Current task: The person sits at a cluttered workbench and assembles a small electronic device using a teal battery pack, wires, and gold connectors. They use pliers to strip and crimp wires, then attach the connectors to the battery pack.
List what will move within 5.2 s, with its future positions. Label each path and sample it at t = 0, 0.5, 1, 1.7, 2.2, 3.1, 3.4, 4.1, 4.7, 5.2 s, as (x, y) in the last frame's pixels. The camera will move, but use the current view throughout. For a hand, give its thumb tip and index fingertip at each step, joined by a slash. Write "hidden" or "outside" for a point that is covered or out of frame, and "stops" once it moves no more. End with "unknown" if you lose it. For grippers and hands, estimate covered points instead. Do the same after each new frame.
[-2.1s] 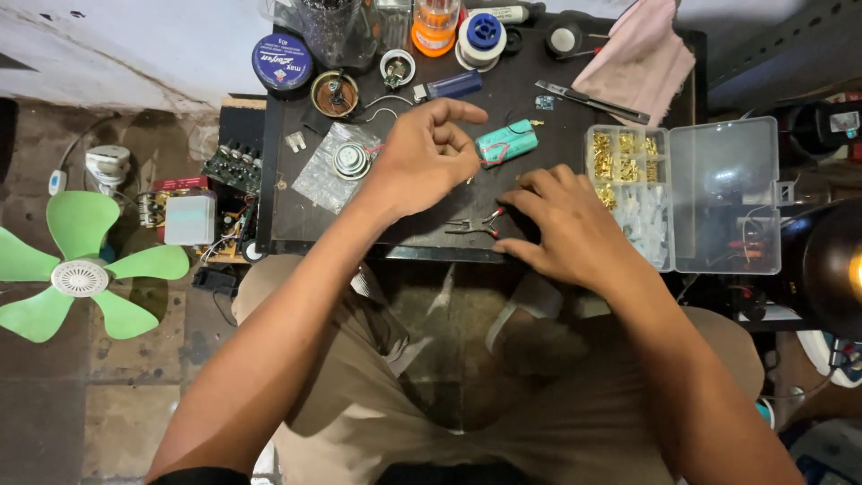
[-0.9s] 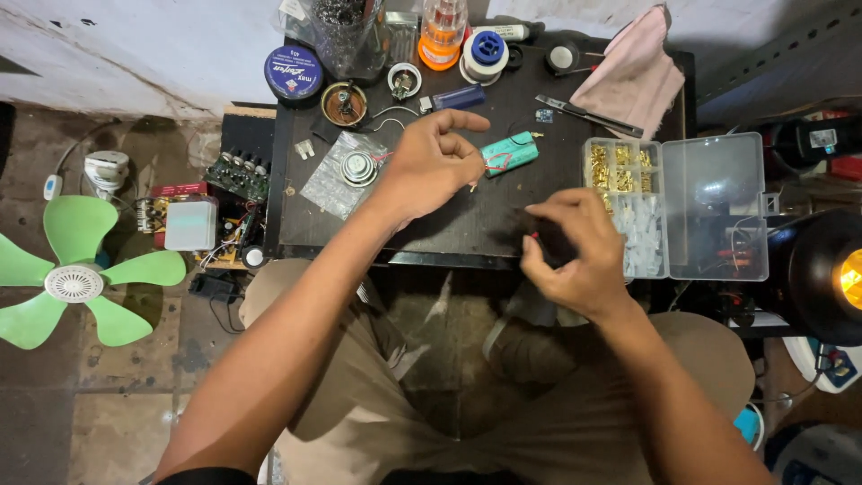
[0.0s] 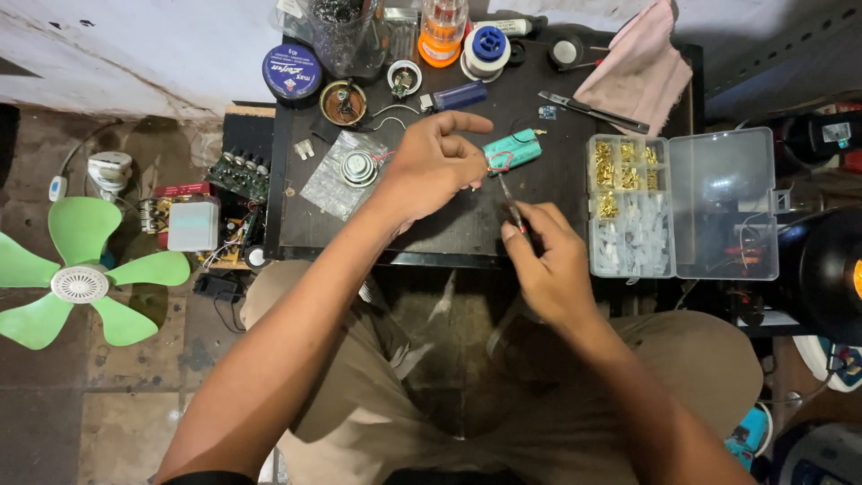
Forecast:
small pliers with red and black handles: (516, 216) (512, 217) (524, 165) (518, 168) (512, 171) (510, 170) (509, 171) (520, 206) (506, 205) (506, 203)
small gold crimp connector: (474, 187) (474, 186) hidden hidden hidden hidden hidden hidden (490, 172) (490, 174)
right hand: (507, 225)/(503, 205) (507, 223)/(506, 213) (503, 176)/(505, 166) (503, 177)/(504, 173) (501, 180)/(504, 176) (501, 179)/(507, 175) (498, 181)/(505, 173) (519, 217)/(517, 208) (503, 212)/(503, 204) (504, 209)/(501, 202)

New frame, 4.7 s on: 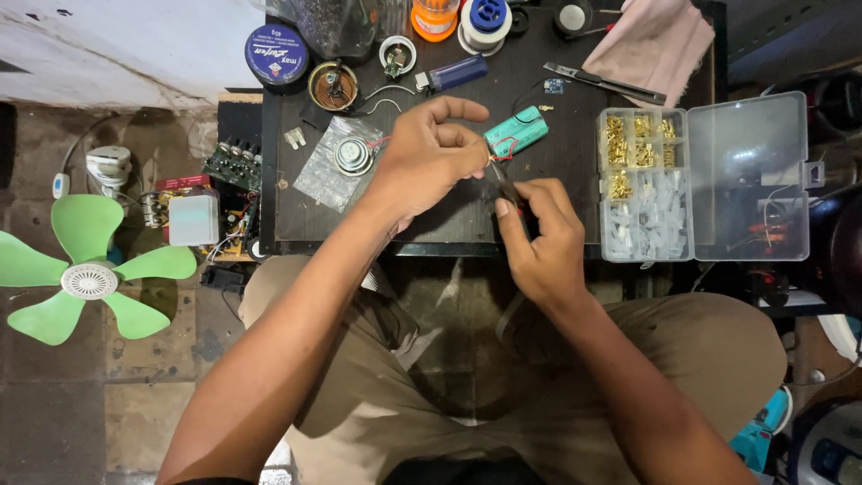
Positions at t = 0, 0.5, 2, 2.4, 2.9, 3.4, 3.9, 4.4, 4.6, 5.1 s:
small pliers with red and black handles: (509, 191) (509, 189) (510, 187) (511, 186) (514, 185) (516, 183) (513, 176) stops
small gold crimp connector: (490, 156) (490, 158) (496, 153) hidden hidden hidden (480, 170) stops
left hand: (490, 158)/(487, 118) (482, 161)/(487, 120) (485, 150)/(488, 112) (484, 152)/(490, 110) (487, 156)/(491, 114) (482, 147)/(486, 108) (489, 162)/(504, 123) (494, 159)/(509, 128) (494, 159)/(506, 126) (490, 156)/(496, 109)
right hand: (505, 199)/(506, 190) (506, 196)/(504, 188) (509, 194)/(497, 191) (511, 195)/(499, 199) (514, 197)/(503, 207) (519, 201)/(501, 200) (516, 194)/(500, 209) (517, 186)/(497, 199) (517, 189)/(498, 205) (514, 187)/(506, 217)

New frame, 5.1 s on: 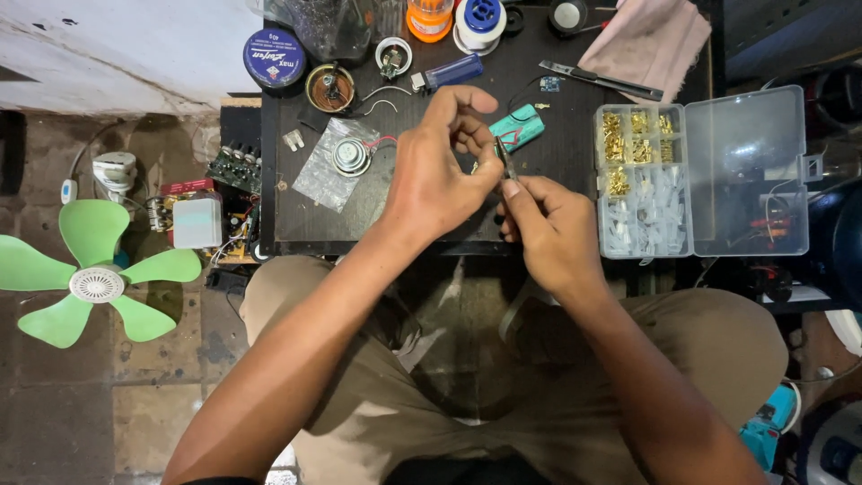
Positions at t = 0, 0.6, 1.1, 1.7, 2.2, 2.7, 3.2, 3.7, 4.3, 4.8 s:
small pliers with red and black handles: (508, 167) (506, 169) (504, 170) (503, 164) (511, 162) (512, 158) (510, 158) (514, 163) (524, 154) (521, 157)
left hand: (483, 154)/(488, 107) (481, 148)/(477, 105) (474, 144)/(472, 104) (475, 144)/(473, 106) (482, 145)/(476, 99) (484, 142)/(480, 98) (486, 141)/(481, 106) (489, 140)/(481, 100) (491, 119)/(501, 121) (494, 141)/(501, 137)
right hand: (509, 185)/(502, 215) (507, 185)/(505, 213) (510, 181)/(496, 187) (506, 178)/(498, 187) (511, 178)/(497, 184) (516, 169)/(500, 174) (514, 175)/(507, 187) (514, 174)/(513, 187) (524, 169)/(513, 185) (522, 170)/(520, 183)

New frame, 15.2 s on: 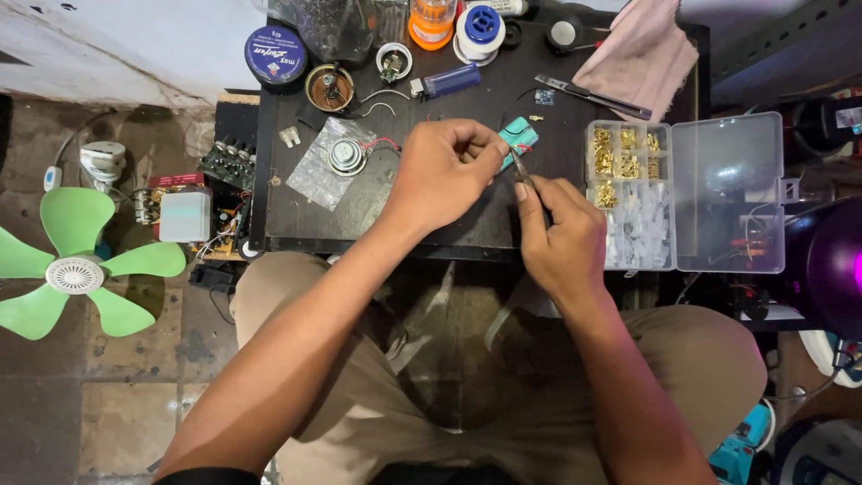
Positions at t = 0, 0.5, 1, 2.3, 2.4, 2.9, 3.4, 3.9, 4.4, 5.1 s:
left hand: (492, 149)/(502, 148) (492, 148)/(502, 145) (495, 147)/(504, 146) (509, 145)/(509, 142) (510, 146)/(510, 140) (502, 139)/(505, 147) (502, 143)/(508, 146) (492, 144)/(504, 143) (495, 147)/(505, 147) (553, 200)/(541, 196)
right hand: (524, 184)/(518, 185) (523, 183)/(519, 186) (526, 184)/(516, 191) (527, 183)/(512, 188) (527, 183)/(512, 190) (527, 178)/(511, 186) (527, 178)/(514, 185) (527, 177)/(513, 183) (524, 176)/(511, 183) (526, 173)/(512, 204)

